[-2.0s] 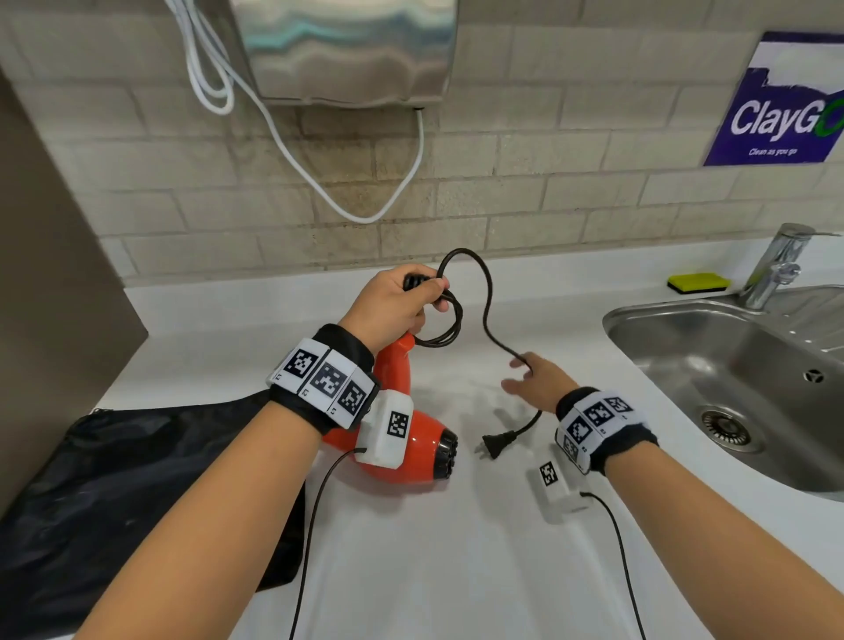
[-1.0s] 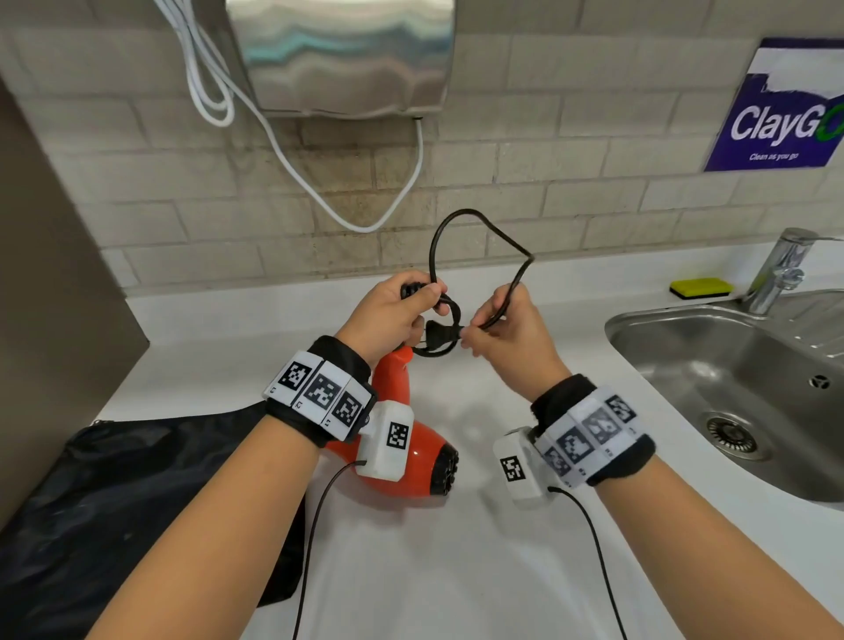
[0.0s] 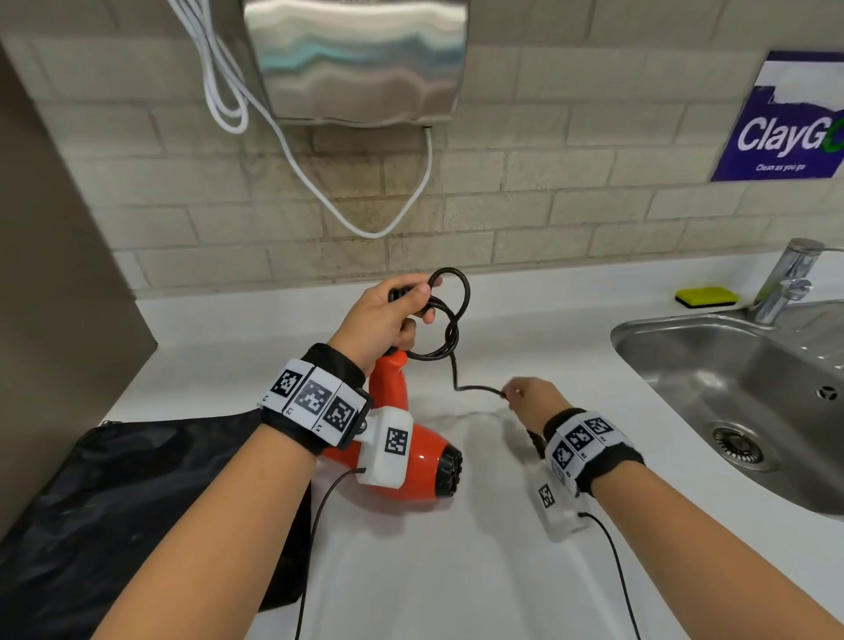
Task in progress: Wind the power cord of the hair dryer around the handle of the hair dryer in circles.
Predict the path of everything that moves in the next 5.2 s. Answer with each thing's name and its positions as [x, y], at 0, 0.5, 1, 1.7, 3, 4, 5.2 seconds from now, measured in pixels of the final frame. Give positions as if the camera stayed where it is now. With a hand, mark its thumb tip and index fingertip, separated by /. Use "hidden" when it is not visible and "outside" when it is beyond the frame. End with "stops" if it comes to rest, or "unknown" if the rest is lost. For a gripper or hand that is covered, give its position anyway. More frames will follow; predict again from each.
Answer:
black hair dryer power cord: [443, 325] [447, 327] [447, 334] [436, 332] [457, 310] [440, 314] [440, 335]
left hand: [423, 286]/[441, 285] [434, 281]/[449, 296] [443, 284]/[457, 301] [430, 306]/[433, 307] [441, 287]/[448, 284] [420, 281]/[435, 281] [452, 302]/[450, 307]
right hand: [514, 388]/[503, 399] [457, 296]/[466, 304] [444, 315]/[450, 307] [460, 324]/[460, 348] [497, 338]/[504, 331] [472, 374]/[467, 393] [432, 319]/[430, 339]

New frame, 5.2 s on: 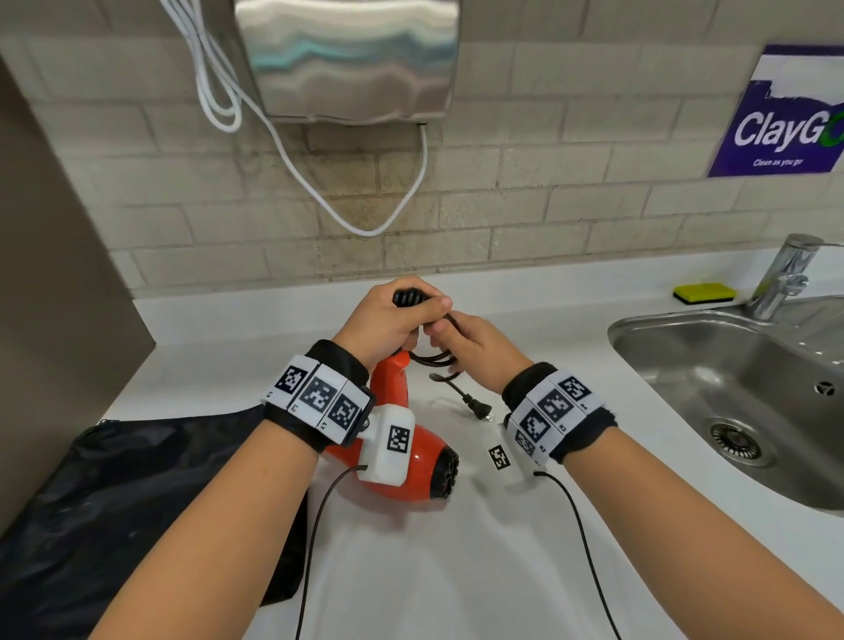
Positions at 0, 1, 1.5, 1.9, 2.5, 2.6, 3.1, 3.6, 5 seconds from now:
black hair dryer power cord: [434, 333] [448, 332] [451, 327] [445, 304] [446, 310] [438, 314] [437, 323] [437, 329] [451, 334]
left hand: [445, 299]/[443, 304] [444, 315]/[452, 306] [443, 314]/[451, 301] [433, 295]/[439, 279] [439, 288]/[444, 295] [429, 285]/[434, 291] [430, 287]/[434, 300] [440, 289]/[442, 296] [466, 325]/[468, 305]
right hand: [426, 316]/[423, 336] [476, 334]/[465, 335] [472, 405]/[466, 398] [501, 303]/[506, 292] [437, 331]/[435, 329] [450, 352]/[443, 366] [489, 321]/[467, 319] [425, 316]/[442, 308] [471, 268]/[463, 292]

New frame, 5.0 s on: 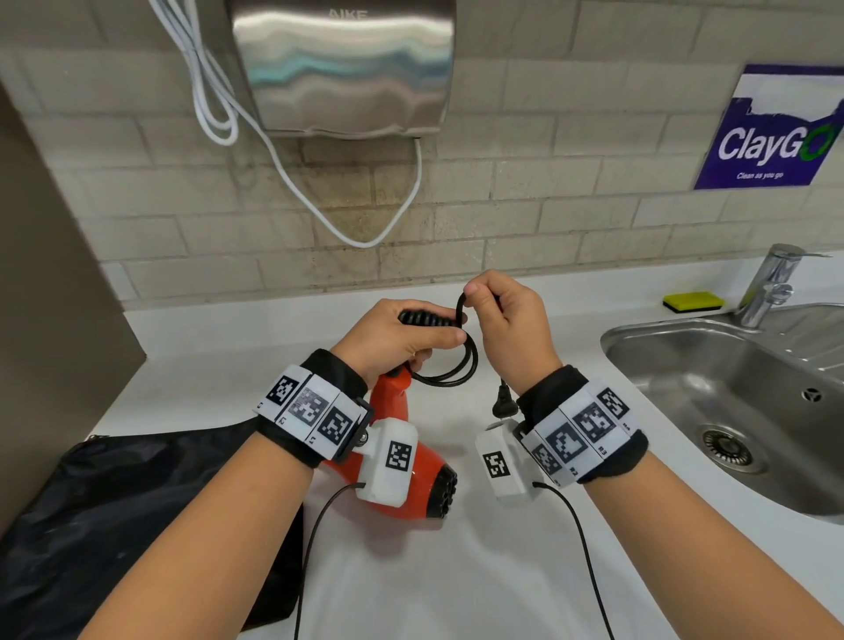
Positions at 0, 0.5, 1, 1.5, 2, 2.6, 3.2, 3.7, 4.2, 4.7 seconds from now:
black hair dryer power cord: [448, 346] [447, 335] [440, 326] [433, 311] [444, 315] [442, 330] [440, 341] [429, 336] [439, 337] [440, 331]
left hand: [463, 337]/[465, 317] [454, 323]/[463, 309] [426, 302]/[439, 293] [413, 291]/[425, 282] [439, 299]/[453, 291] [429, 293]/[445, 298] [436, 298]/[454, 300] [429, 304]/[435, 303] [449, 329]/[457, 316] [429, 304]/[442, 303]
right hand: [468, 281]/[460, 305] [476, 270]/[468, 292] [477, 360]/[469, 369] [493, 313]/[492, 320] [443, 315]/[449, 308] [478, 374]/[468, 382] [433, 312]/[457, 308] [449, 320]/[461, 349] [469, 319]/[451, 299] [494, 365]/[486, 371]

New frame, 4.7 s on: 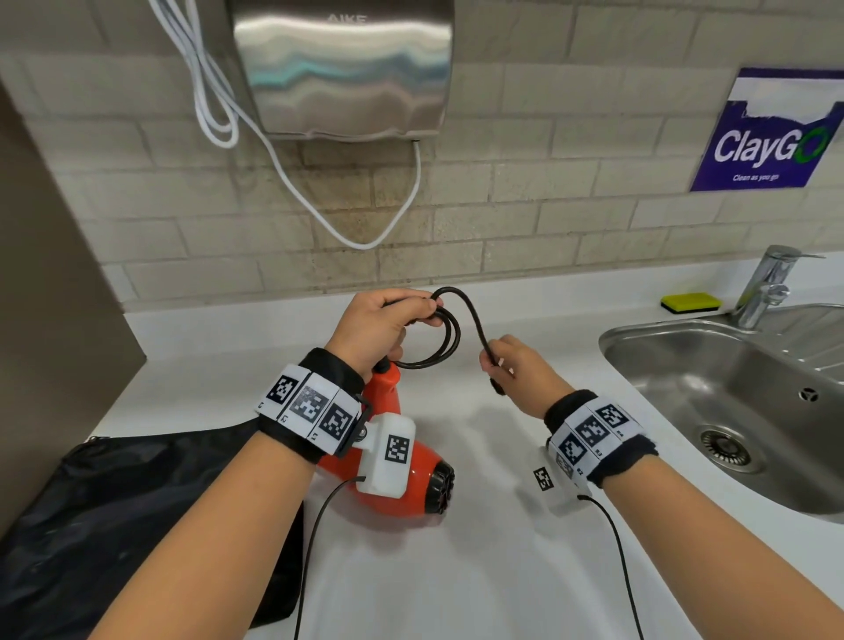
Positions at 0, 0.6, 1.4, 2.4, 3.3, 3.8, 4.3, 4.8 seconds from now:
black hair dryer power cord: [439, 331] [442, 320] [445, 338] [455, 342] [446, 323] [441, 331] [441, 333] [432, 335]
left hand: [428, 305]/[441, 304] [438, 302]/[450, 294] [449, 300]/[456, 303] [472, 335]/[480, 322] [444, 293]/[446, 289] [442, 294]/[451, 293] [436, 291]/[448, 291] [442, 304]/[446, 298]
right hand: [493, 365]/[485, 371] [451, 328]/[462, 315] [476, 356]/[469, 380] [474, 284]/[460, 295] [470, 319]/[473, 315] [456, 331]/[460, 263] [454, 307]/[459, 306] [444, 325]/[444, 338]

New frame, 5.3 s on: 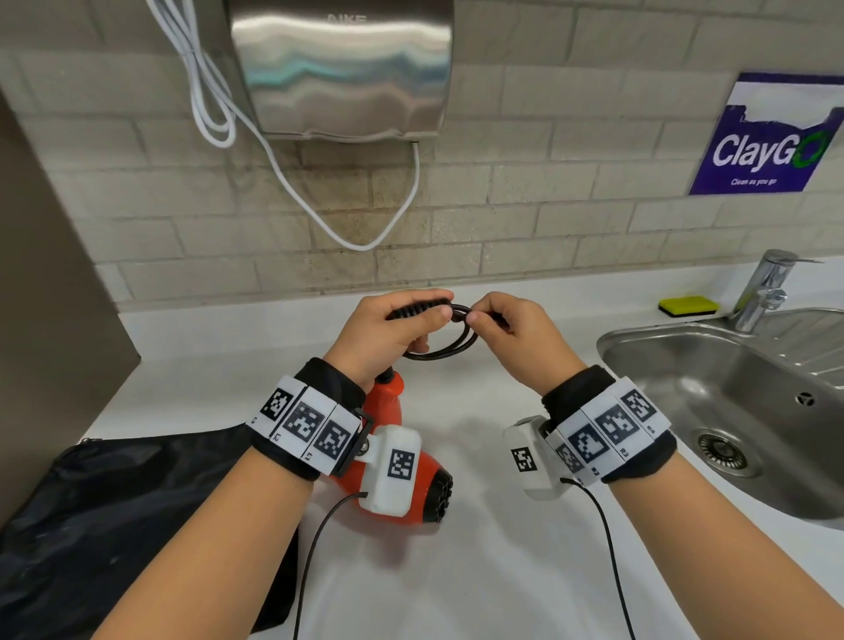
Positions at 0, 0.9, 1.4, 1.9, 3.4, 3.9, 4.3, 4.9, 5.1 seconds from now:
orange hair dryer: [393, 470] [382, 469] [383, 464] [386, 468] [382, 463] stops
black hair dryer power cord: [442, 329] [439, 347] [441, 335] [442, 330] [445, 339] [440, 340] [431, 332] stops
left hand: [448, 309]/[455, 293] [457, 327]/[467, 324] [446, 302]/[452, 292] [446, 297]/[463, 287] [462, 309]/[467, 307] [456, 315]/[462, 316] [437, 292]/[440, 293] [439, 288]/[447, 302] [448, 307]/[453, 301]
right hand: [468, 311]/[466, 323] [463, 322]/[445, 319] [458, 329]/[450, 321] [452, 320]/[452, 306] [480, 310]/[472, 316] [469, 305]/[468, 297] [458, 322]/[444, 298] [423, 343]/[432, 292] [431, 344]/[438, 294]

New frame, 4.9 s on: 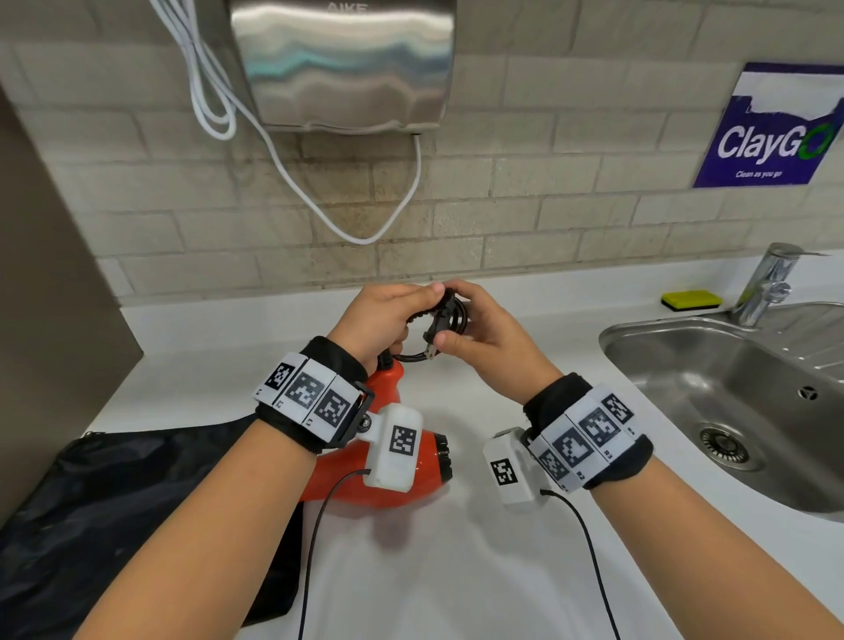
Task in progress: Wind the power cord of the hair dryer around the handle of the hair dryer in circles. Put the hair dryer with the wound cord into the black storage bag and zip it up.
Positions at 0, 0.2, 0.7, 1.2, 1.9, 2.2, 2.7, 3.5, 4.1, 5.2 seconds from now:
orange hair dryer: [380, 459] [380, 461] [380, 460] [393, 452] [370, 371] [369, 379] [385, 384] [379, 387] [360, 392] [360, 392]
black hair dryer power cord: [439, 323] [439, 324] [437, 327] [458, 326] [517, 393] [511, 447] [495, 477] [496, 478] [474, 471] [474, 471]
black storage bag: [128, 528] [128, 528] [128, 528] [128, 528] [128, 528] [128, 528] [128, 528] [128, 528] [180, 529] [215, 532]
left hand: [441, 280]/[449, 295] [450, 300]/[455, 294] [437, 324]/[448, 294] [430, 395]/[419, 342] [420, 387]/[444, 350] [423, 408]/[437, 395] [408, 428]/[440, 405] [418, 428]/[432, 388] [209, 456]/[216, 413] [242, 465]/[209, 462]
right hand: [425, 336]/[434, 285] [433, 337]/[441, 287] [444, 325]/[447, 298] [470, 331]/[487, 316] [519, 403]/[539, 409] [513, 454]/[545, 477] [490, 486]/[513, 461] [495, 482]/[501, 448] [274, 469]/[279, 439] [319, 442]/[311, 451]

